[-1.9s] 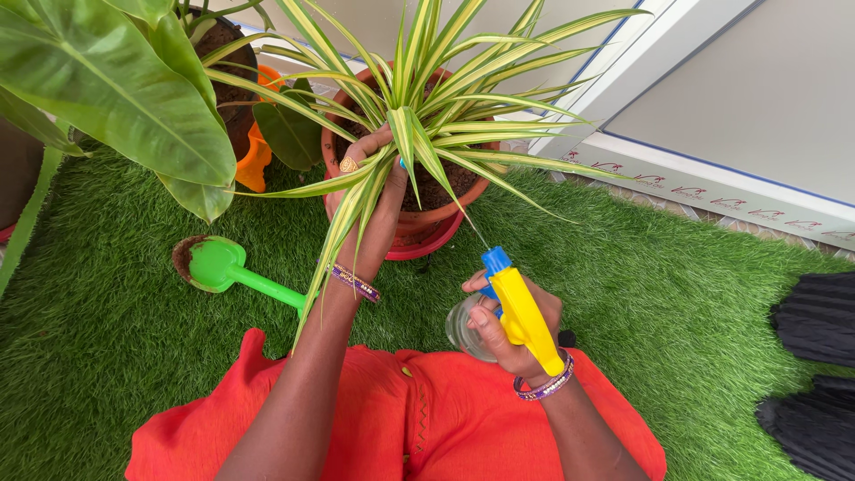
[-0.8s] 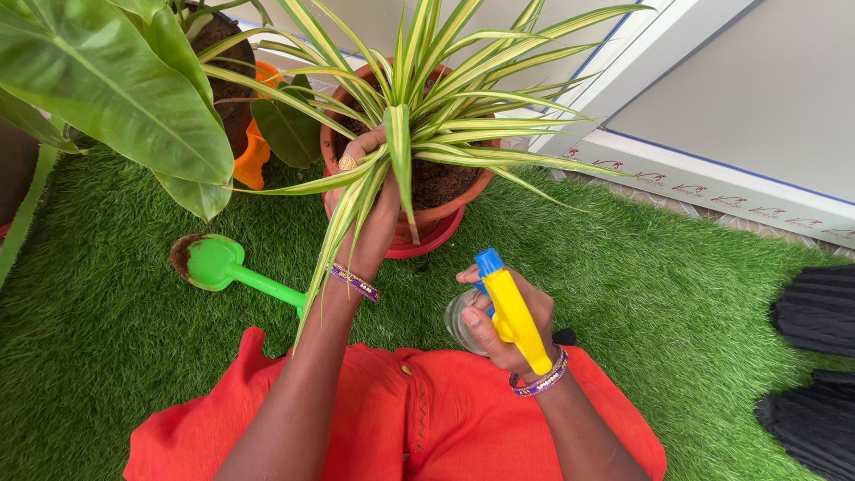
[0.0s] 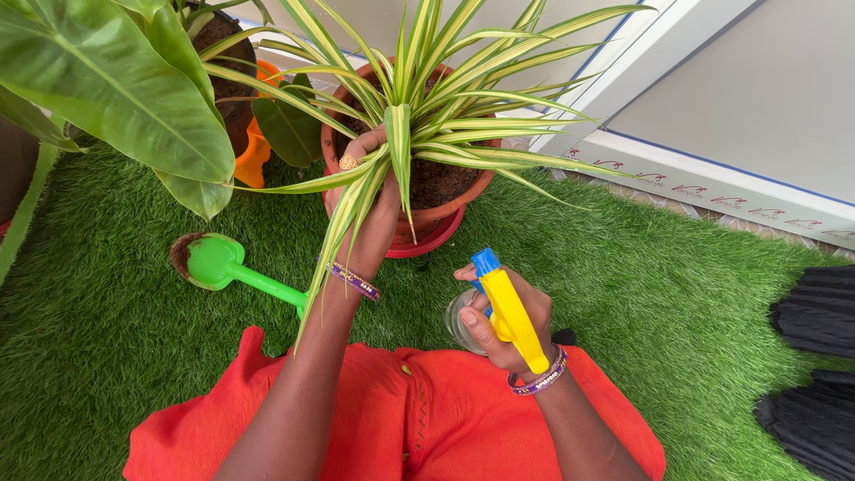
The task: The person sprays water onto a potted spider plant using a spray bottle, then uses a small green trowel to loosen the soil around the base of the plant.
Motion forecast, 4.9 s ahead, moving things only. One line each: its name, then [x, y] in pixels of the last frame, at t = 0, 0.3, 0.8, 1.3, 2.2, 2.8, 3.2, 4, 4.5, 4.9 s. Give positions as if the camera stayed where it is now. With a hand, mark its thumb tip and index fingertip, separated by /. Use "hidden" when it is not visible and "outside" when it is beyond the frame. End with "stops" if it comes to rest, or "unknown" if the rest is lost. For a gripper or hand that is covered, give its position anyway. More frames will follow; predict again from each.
clear spray bottle with yellow and blue trigger head: [494, 314] [498, 311] [493, 305] [489, 296] [511, 286] [517, 278] [509, 281] [506, 284] [499, 290] [495, 299]
left hand: [394, 156]/[389, 132] [393, 154]/[388, 132] [394, 154]/[389, 129] [396, 153]/[388, 128] [402, 153]/[391, 129] [403, 151]/[390, 128] [406, 151]/[388, 124] [399, 142]/[388, 116] [443, 103]/[392, 49] [419, 80]/[404, 66]
right hand: [465, 308]/[472, 276] [470, 306]/[472, 278] [461, 299]/[466, 274] [453, 288]/[465, 260] [482, 266]/[490, 251] [488, 253]/[498, 245] [476, 262]/[486, 240] [470, 270]/[477, 249] [460, 256]/[466, 232] [447, 259]/[454, 243]

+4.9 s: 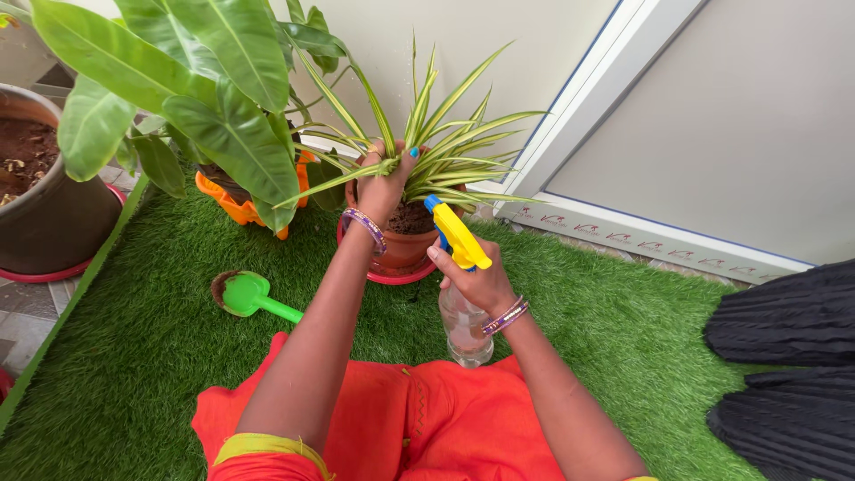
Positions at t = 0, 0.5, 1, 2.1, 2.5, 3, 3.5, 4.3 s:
clear spray bottle with yellow and blue trigger head: [464, 283] [459, 282] [459, 276] [463, 276] [482, 276] [496, 277] [507, 276] [497, 285]
right hand: [431, 254]/[436, 248] [429, 242]/[433, 237] [431, 241]/[434, 231] [431, 222]/[432, 204] [449, 225]/[449, 209] [466, 223]/[469, 210] [481, 221]/[482, 215] [473, 243]/[471, 237]

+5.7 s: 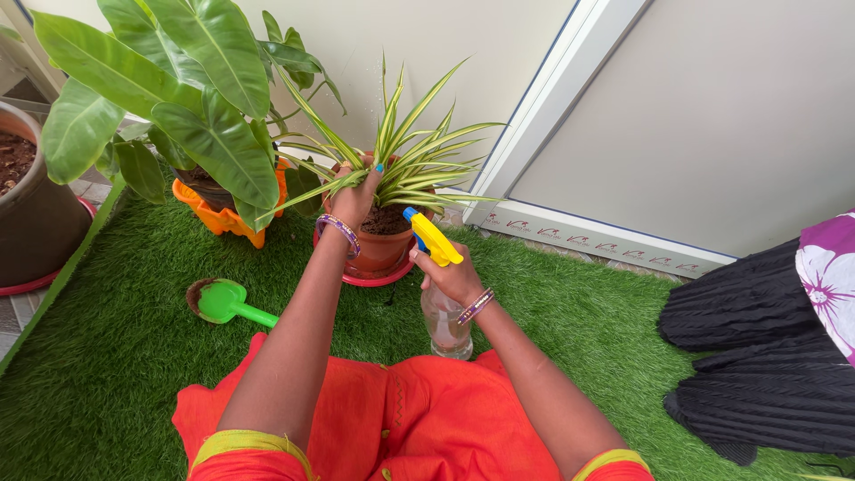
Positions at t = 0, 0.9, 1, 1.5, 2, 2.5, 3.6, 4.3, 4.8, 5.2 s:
clear spray bottle with yellow and blue trigger head: [442, 285] [435, 281] [439, 283] [443, 283] [440, 283] [440, 284] [466, 287] [469, 292] [459, 297] [450, 303]
left hand: [381, 167]/[377, 163] [369, 160]/[364, 149] [372, 160]/[365, 148] [374, 158]/[369, 148] [378, 158]/[372, 151] stops
right hand: [413, 255]/[414, 254] [409, 243]/[412, 241] [411, 243]/[416, 242] [417, 245]/[422, 242] [415, 247]/[418, 243] [415, 249]/[419, 246] [455, 245]/[456, 243] [462, 256]/[460, 253] [444, 265]/[444, 259] [426, 277]/[426, 269]

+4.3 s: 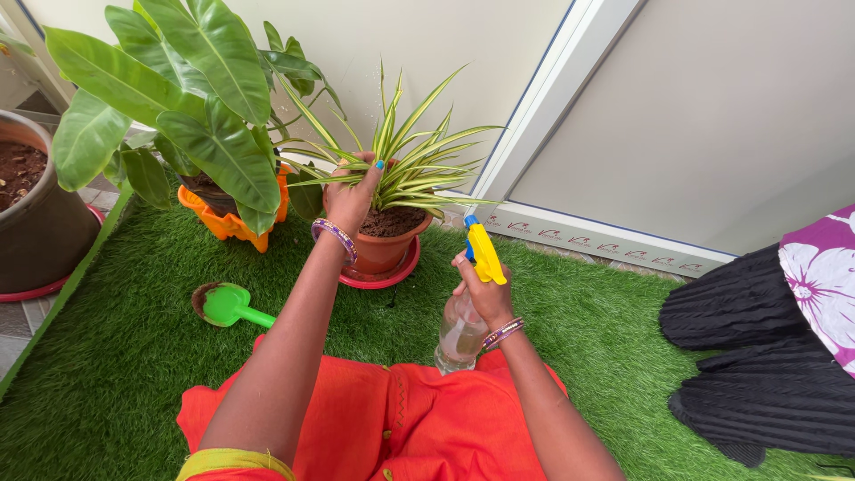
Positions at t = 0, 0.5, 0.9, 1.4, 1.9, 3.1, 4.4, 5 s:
clear spray bottle with yellow and blue trigger head: [468, 297] [458, 302] [449, 307] [428, 295] [428, 297] [415, 283] [421, 293] [416, 291]
left hand: [379, 165]/[376, 159] [379, 168]/[376, 160] [379, 167]/[375, 158] [380, 191]/[360, 161] [379, 206]/[365, 184] [336, 217]/[342, 212] [367, 223]/[375, 217] [364, 223]/[364, 210]
right hand: [460, 261]/[458, 257] [442, 269]/[442, 264] [425, 282]/[425, 274] [408, 273]/[407, 264] [411, 271]/[410, 256] [395, 268]/[397, 247] [399, 295]/[404, 255] [393, 296]/[400, 255]

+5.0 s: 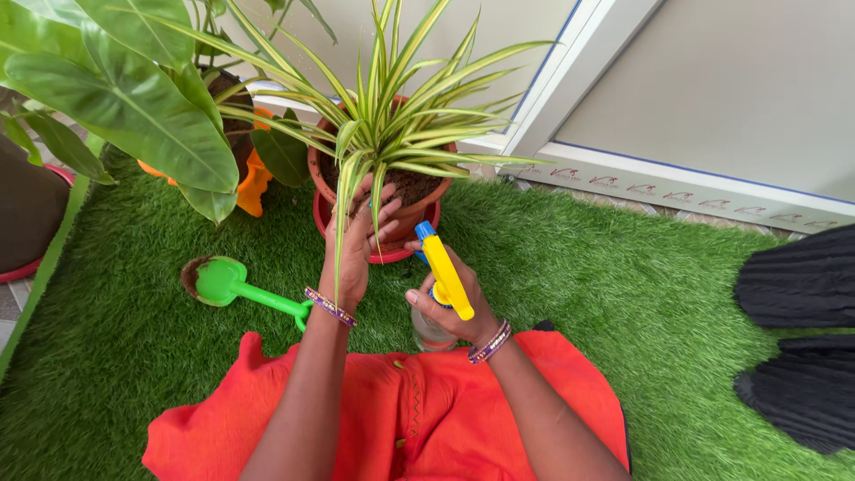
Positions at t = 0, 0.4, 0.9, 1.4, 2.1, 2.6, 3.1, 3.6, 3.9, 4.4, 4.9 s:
clear spray bottle with yellow and blue trigger head: [440, 291] [447, 292] [458, 297] [458, 297] [457, 297] [457, 297] [454, 315] [458, 309] stops
left hand: [367, 201]/[368, 178] [369, 200]/[365, 177] [368, 198]/[361, 180] [367, 200]/[362, 182] [372, 203]/[358, 181] [336, 195]/[358, 179] [321, 191]/[370, 172] [343, 188]/[378, 168] [341, 186]/[374, 165] [344, 184]/[376, 164] [339, 143]/[369, 137]
right hand: [410, 298]/[417, 243] [419, 287]/[425, 248] [430, 294]/[437, 257] [430, 295]/[437, 258] [428, 292]/[434, 255] [428, 292]/[434, 254] [423, 319]/[420, 275] [428, 311]/[429, 269] [427, 311]/[428, 270] [426, 305]/[426, 263] [424, 295]/[423, 255]

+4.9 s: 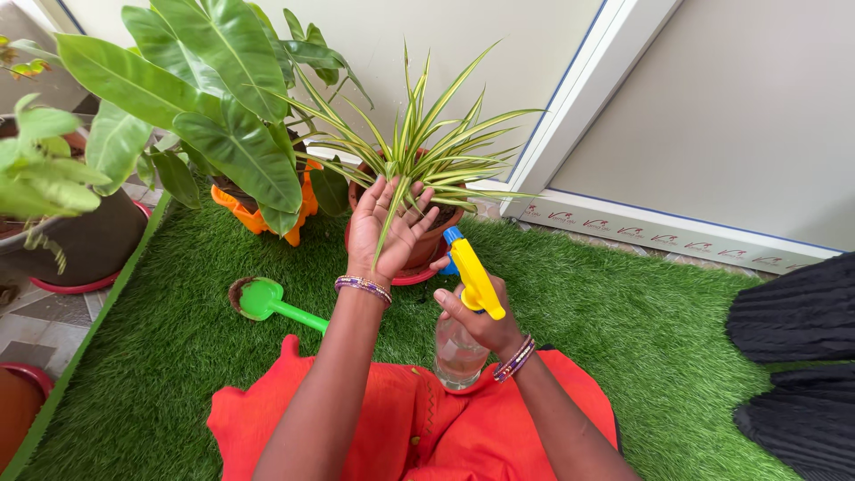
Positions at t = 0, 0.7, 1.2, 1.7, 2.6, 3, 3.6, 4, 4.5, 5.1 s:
clear spray bottle with yellow and blue trigger head: [466, 313] [478, 319] [485, 318] [481, 323] [475, 320] stops
left hand: [377, 181]/[399, 178] [399, 187]/[425, 205] [407, 196]/[425, 185] [412, 197]/[426, 187] [410, 193]/[425, 181] [410, 192]/[424, 180] [409, 193]/[422, 182] stops
right hand: [437, 297]/[438, 266] [450, 300]/[450, 268] [457, 297]/[457, 265] [448, 299]/[450, 269] [444, 289]/[446, 266] [443, 283]/[446, 266] [441, 286]/[445, 266] [438, 292]/[442, 268] [435, 303]/[435, 278] [442, 296]/[443, 270]

